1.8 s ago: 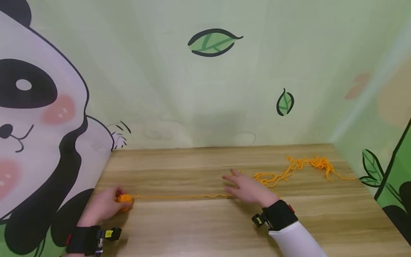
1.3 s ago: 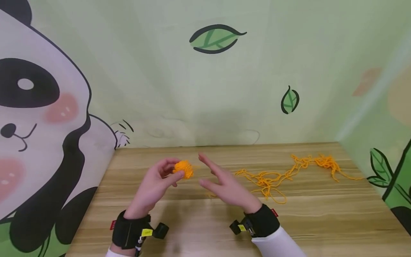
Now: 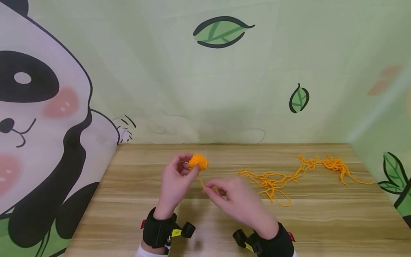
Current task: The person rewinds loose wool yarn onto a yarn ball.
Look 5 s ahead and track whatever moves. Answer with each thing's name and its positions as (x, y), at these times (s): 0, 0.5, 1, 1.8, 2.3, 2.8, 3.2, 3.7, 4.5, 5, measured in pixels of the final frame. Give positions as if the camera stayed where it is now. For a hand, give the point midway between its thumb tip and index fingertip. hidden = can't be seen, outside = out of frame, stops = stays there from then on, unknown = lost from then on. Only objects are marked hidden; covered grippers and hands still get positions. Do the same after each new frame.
orange yarn ball: (198, 163) (207, 176) (213, 195) (194, 168) (191, 159) (202, 168) (209, 181) (216, 192) (201, 171) (198, 166)
left hand: (195, 160) (204, 172) (209, 188) (190, 163) (187, 156) (197, 166) (206, 177) (209, 185) (195, 166) (194, 164)
right hand: (201, 187) (216, 173) (226, 159) (212, 174) (205, 184) (204, 191) (209, 183) (215, 174) (205, 182) (204, 190)

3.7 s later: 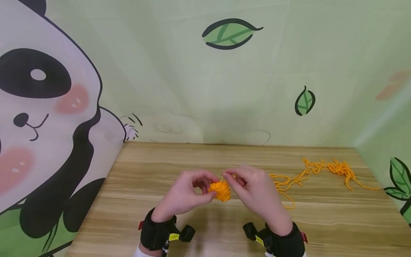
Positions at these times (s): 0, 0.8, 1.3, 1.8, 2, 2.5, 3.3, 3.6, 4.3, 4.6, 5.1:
orange yarn ball: (221, 191) (207, 170) (204, 165) (214, 182) (215, 185) (215, 189) (203, 166) (203, 166) (216, 186) (216, 192) (207, 177)
left hand: (214, 184) (201, 165) (200, 163) (209, 176) (210, 178) (211, 181) (197, 163) (199, 164) (211, 181) (209, 184) (199, 170)
right hand: (220, 173) (210, 181) (209, 189) (218, 177) (220, 175) (218, 174) (204, 193) (205, 194) (218, 173) (216, 173) (208, 185)

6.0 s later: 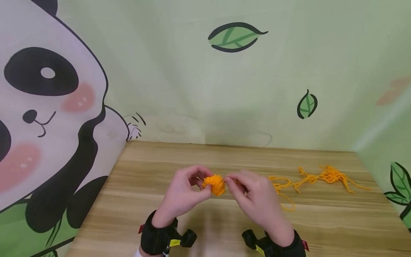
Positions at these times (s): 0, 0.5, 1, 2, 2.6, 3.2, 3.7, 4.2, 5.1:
orange yarn ball: (215, 185) (214, 191) (216, 185) (219, 178) (228, 194) (215, 172) (214, 171) (219, 181) (218, 182)
left hand: (209, 178) (209, 183) (209, 178) (216, 174) (219, 186) (206, 164) (207, 165) (214, 173) (209, 170)
right hand: (221, 178) (218, 177) (218, 177) (218, 179) (224, 172) (216, 189) (215, 192) (223, 176) (220, 180)

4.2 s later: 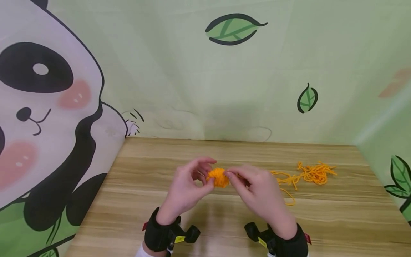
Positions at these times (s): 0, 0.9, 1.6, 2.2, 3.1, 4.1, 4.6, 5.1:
orange yarn ball: (218, 178) (217, 179) (206, 161) (213, 170) (223, 193) (210, 167) (218, 177) (223, 187)
loose orange yarn: (302, 176) (300, 178) (292, 181) (290, 186) (295, 187) (289, 189) stops
left hand: (213, 169) (208, 166) (198, 154) (209, 163) (218, 179) (204, 158) (213, 168) (217, 174)
right hand: (222, 172) (219, 177) (209, 194) (218, 182) (226, 169) (211, 189) (219, 177) (222, 172)

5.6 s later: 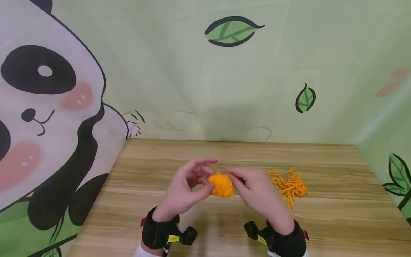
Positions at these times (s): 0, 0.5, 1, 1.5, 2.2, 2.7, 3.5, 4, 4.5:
orange yarn ball: (221, 185) (203, 158) (209, 168) (219, 188) (209, 171) (207, 165) (217, 182) (223, 180) (221, 183)
loose orange yarn: (289, 186) (286, 186) (288, 187) (289, 188) (285, 187) (277, 189) (280, 192) stops
left hand: (212, 170) (194, 151) (204, 159) (213, 174) (200, 157) (201, 156) (212, 170) (220, 170) (219, 173)
right hand: (220, 172) (208, 191) (220, 175) (222, 170) (209, 183) (211, 184) (219, 171) (221, 165) (218, 167)

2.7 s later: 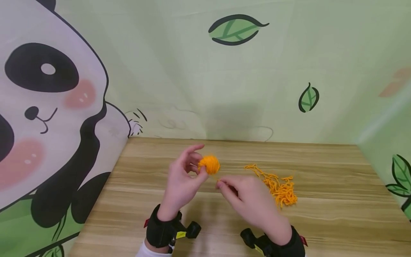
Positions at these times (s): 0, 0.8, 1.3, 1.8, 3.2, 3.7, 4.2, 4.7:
orange yarn ball: (209, 165) (220, 182) (226, 179) (223, 183) (223, 182) (217, 171) (209, 159) (217, 168)
loose orange yarn: (280, 189) (283, 192) (283, 192) (283, 193) (250, 217) (251, 217) (267, 188) (272, 189)
left hand: (204, 156) (215, 169) (223, 170) (221, 172) (223, 175) (214, 167) (206, 157) (212, 166)
right hand: (214, 184) (222, 170) (224, 164) (221, 167) (221, 167) (223, 164) (212, 180) (218, 178)

